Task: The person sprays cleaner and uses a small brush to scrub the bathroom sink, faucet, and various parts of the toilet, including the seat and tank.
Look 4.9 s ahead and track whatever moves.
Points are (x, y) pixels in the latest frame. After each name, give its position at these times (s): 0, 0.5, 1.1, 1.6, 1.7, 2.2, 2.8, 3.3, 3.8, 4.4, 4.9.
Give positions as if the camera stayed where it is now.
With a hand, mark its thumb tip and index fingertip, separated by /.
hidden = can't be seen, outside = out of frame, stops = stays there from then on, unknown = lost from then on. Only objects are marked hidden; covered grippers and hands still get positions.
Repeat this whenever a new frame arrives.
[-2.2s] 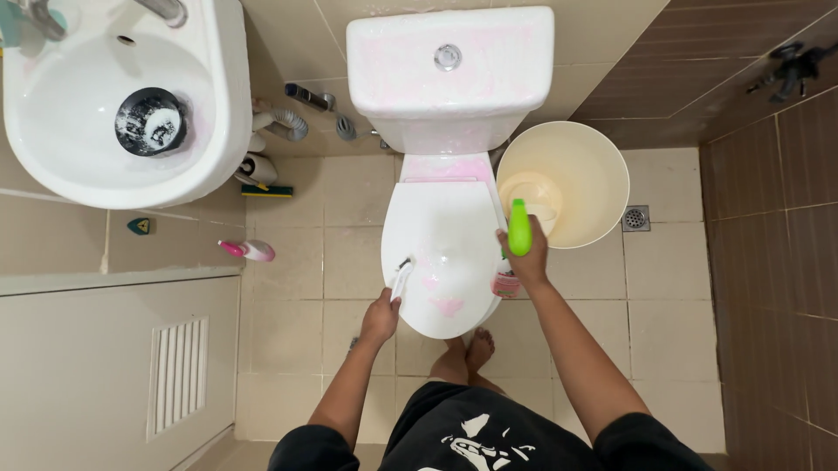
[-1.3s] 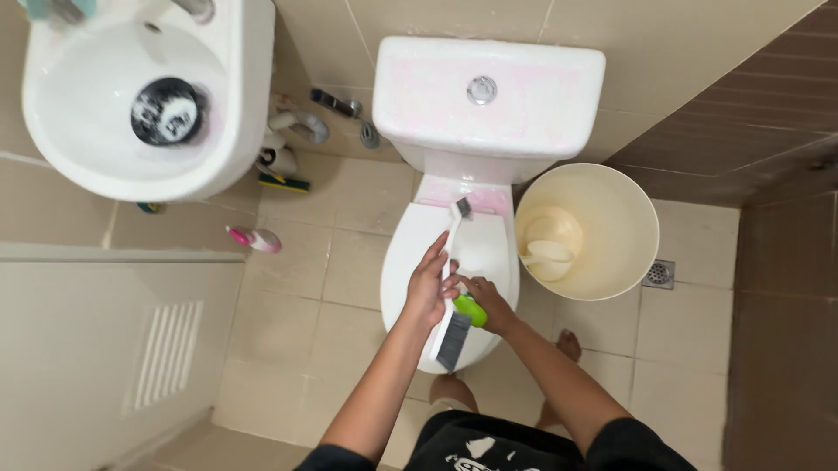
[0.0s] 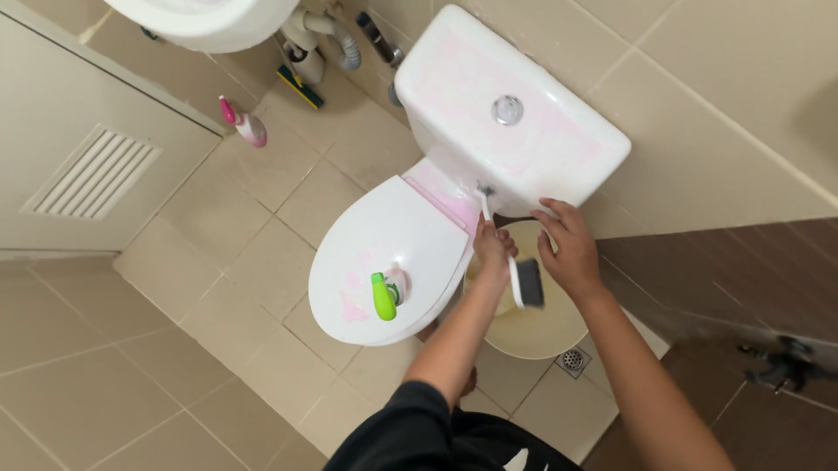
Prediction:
white double-ended scrub brush: (501, 246) (483, 186) (454, 173) (528, 248) (517, 275) (506, 262) (524, 239) (494, 250) (491, 284) (506, 236) (500, 239)
left hand: (486, 210)/(487, 196) (470, 178)/(464, 165) (435, 153)/(432, 140) (515, 227)/(510, 214) (516, 250)/(512, 232) (523, 253)/(520, 239) (537, 233)/(525, 233) (512, 247)/(501, 247) (487, 246)/(499, 259) (482, 214)/(496, 223) (485, 217)/(494, 225)
right hand: (544, 229)/(538, 206) (571, 231)/(600, 193) (574, 241)/(606, 206) (579, 264)/(589, 240) (570, 275)/(567, 259) (552, 335)/(542, 326) (555, 348)/(545, 337) (555, 344)/(545, 333) (541, 331)/(531, 322) (557, 311)/(549, 305) (548, 312)/(542, 306)

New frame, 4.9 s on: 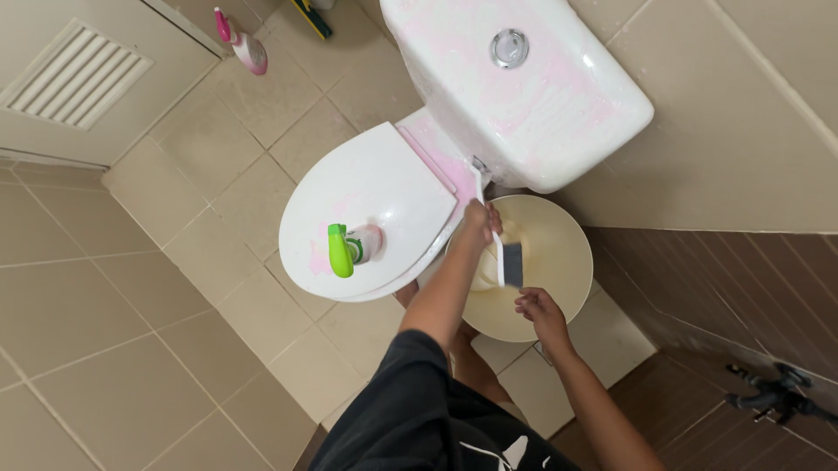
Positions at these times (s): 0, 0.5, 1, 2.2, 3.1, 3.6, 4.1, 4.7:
white double-ended scrub brush: (491, 224) (489, 204) (479, 204) (459, 253) (281, 177) (297, 90) (371, 50) (403, 93)
spray bottle with green trigger: (355, 245) (355, 245) (355, 245) (355, 245) (355, 245) (355, 245) (347, 176) (361, 161)
left hand: (480, 198)/(488, 208) (482, 190)/(481, 195) (467, 180)/(468, 185) (456, 216)/(462, 242) (236, 164)/(247, 141) (276, 92)/(286, 85) (359, 52)/(386, 58) (392, 93)/(408, 100)
right hand: (527, 308)/(522, 300) (529, 314)/(522, 307) (527, 313)/(520, 307) (508, 300)/(503, 301) (301, 205)/(317, 212) (326, 148)/(356, 139) (323, 166)/(350, 164) (355, 146)/(366, 159)

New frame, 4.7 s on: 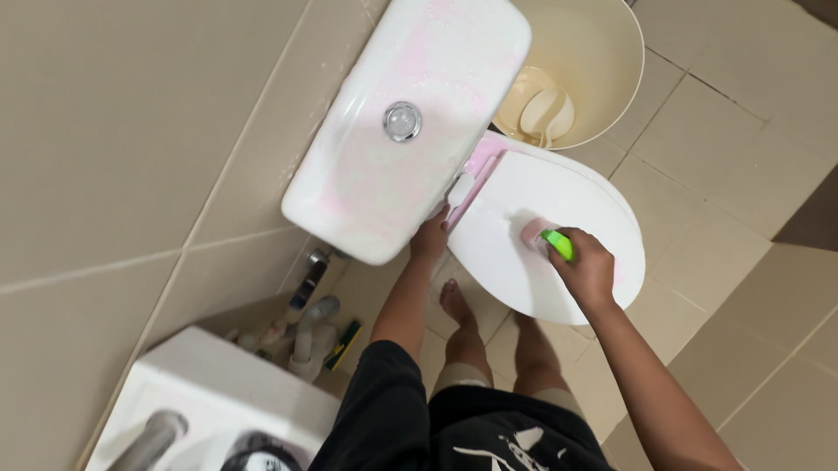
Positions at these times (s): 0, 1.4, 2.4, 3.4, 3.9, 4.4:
white double-ended scrub brush: (445, 211) (433, 211) (447, 209) (440, 219) (434, 219) (430, 223)
left hand: (449, 221)/(450, 203) (431, 223)/(437, 199) (448, 219)/(453, 198) (435, 234)/(442, 212) (429, 233)/(435, 212) (420, 242)/(426, 222)
right hand: (550, 249)/(560, 236) (538, 254)/(552, 227) stops

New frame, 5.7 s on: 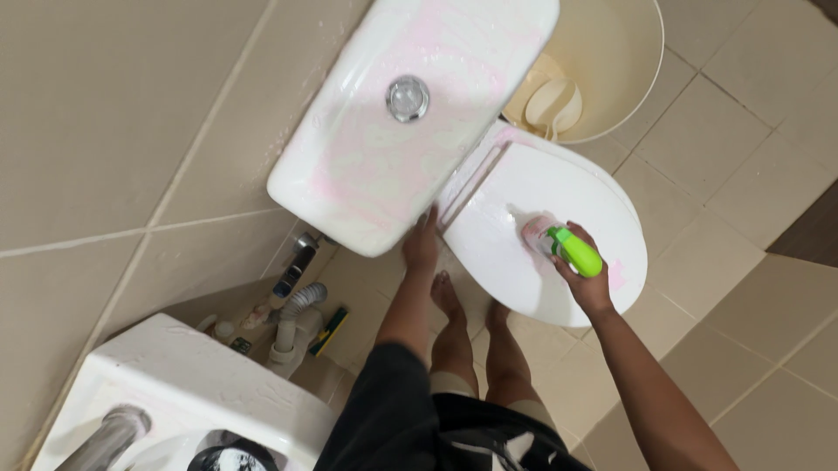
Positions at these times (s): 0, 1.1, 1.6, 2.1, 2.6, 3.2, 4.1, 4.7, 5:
white double-ended scrub brush: (439, 209) (460, 238) (459, 271) (516, 310) (554, 311) (536, 222) (503, 200) (540, 212) (538, 239)
spray bottle with green trigger: (557, 242) (556, 259) (622, 356) (664, 403) (685, 380) (693, 386) (700, 399) (702, 395) (713, 399)
left hand: (428, 233)/(433, 207) (463, 247)/(461, 228) (459, 289)/(461, 265) (508, 328)/(522, 300) (544, 311)/(573, 296) (526, 244)/(540, 219) (510, 204)/(515, 187) (545, 212)/(553, 194) (545, 231)/(557, 217)
right hand: (552, 261)/(567, 229) (552, 266)/(568, 234) (620, 348)/(614, 308) (647, 375)/(643, 357) (678, 357)/(676, 339) (680, 367)/(679, 345) (686, 376)/(684, 356) (686, 371)/(683, 347) (690, 372)/(691, 348)

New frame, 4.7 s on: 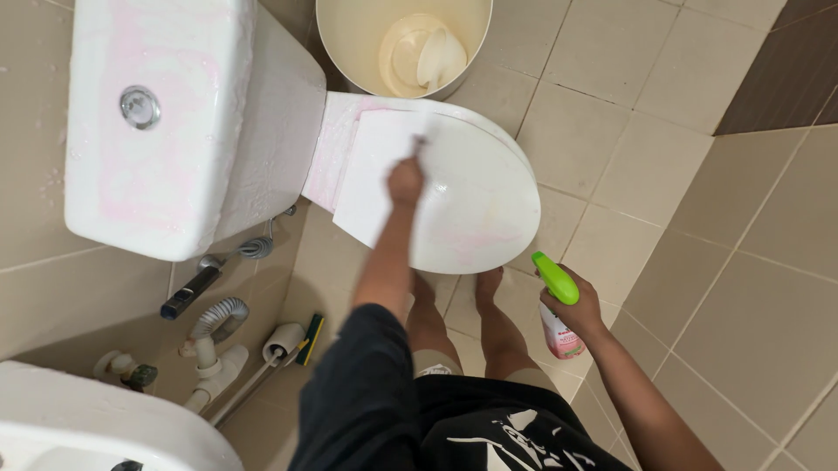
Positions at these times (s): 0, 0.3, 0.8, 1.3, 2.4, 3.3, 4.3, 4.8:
white double-ended scrub brush: (410, 164) (410, 192) (433, 236) (359, 222) (470, 244) (526, 244) (518, 251) (471, 254)
spray bottle with green trigger: (559, 311) (569, 312) (560, 307) (550, 295) (596, 171) (624, 131) (651, 115) (584, 152)
left hand: (415, 162)/(418, 141) (414, 181)/(423, 164) (425, 240)/(448, 212) (373, 244)/(371, 218) (483, 246)/(463, 238) (547, 240)/(520, 241) (529, 251)/(504, 251) (477, 250)/(454, 253)
right hand: (543, 291)/(540, 269) (548, 291)/(548, 267) (539, 290)/(535, 268) (529, 284)/(525, 257) (570, 196)/(541, 181) (606, 168)/(571, 166) (625, 154)/(591, 152) (568, 186)/(529, 177)

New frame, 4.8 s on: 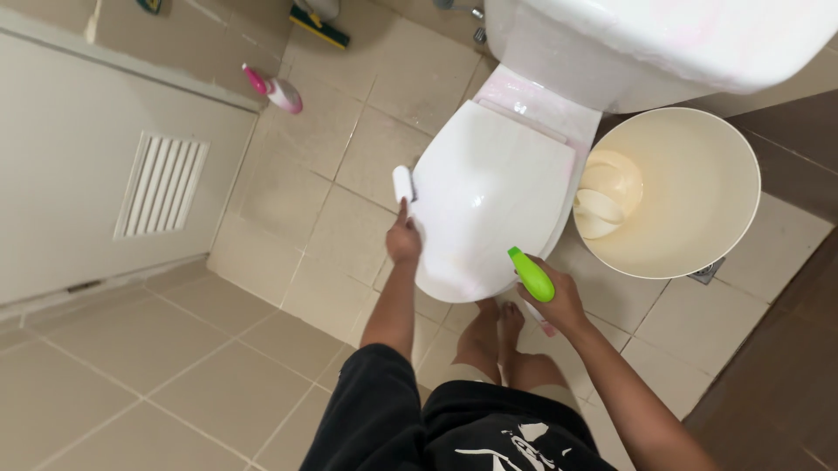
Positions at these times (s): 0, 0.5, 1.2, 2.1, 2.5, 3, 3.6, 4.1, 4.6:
white double-ended scrub brush: (405, 213) (493, 255) (508, 216) (503, 223) (459, 183) (416, 307) (427, 274) (437, 274) (487, 164)
spray bottle with green trigger: (537, 294) (607, 190) outside stops
white toilet lid: (491, 200) (491, 200) (491, 200) (491, 200) (491, 200) (491, 200) (491, 200) (485, 194) (548, 53)
left hand: (410, 219)/(404, 197) (490, 263)/(499, 239) (512, 227)/(511, 201) (505, 221)/(518, 196) (458, 188)/(458, 162) (426, 307)/(403, 295) (424, 269)/(423, 265) (440, 260)/(439, 257) (497, 149)/(485, 134)
right hand: (517, 286)/(520, 256) (613, 185)/(623, 156) outside (551, 260)/(546, 242) (562, 275)/(557, 260) (550, 263)/(546, 252) (531, 256)/(527, 246) (511, 281)/(488, 240) outside

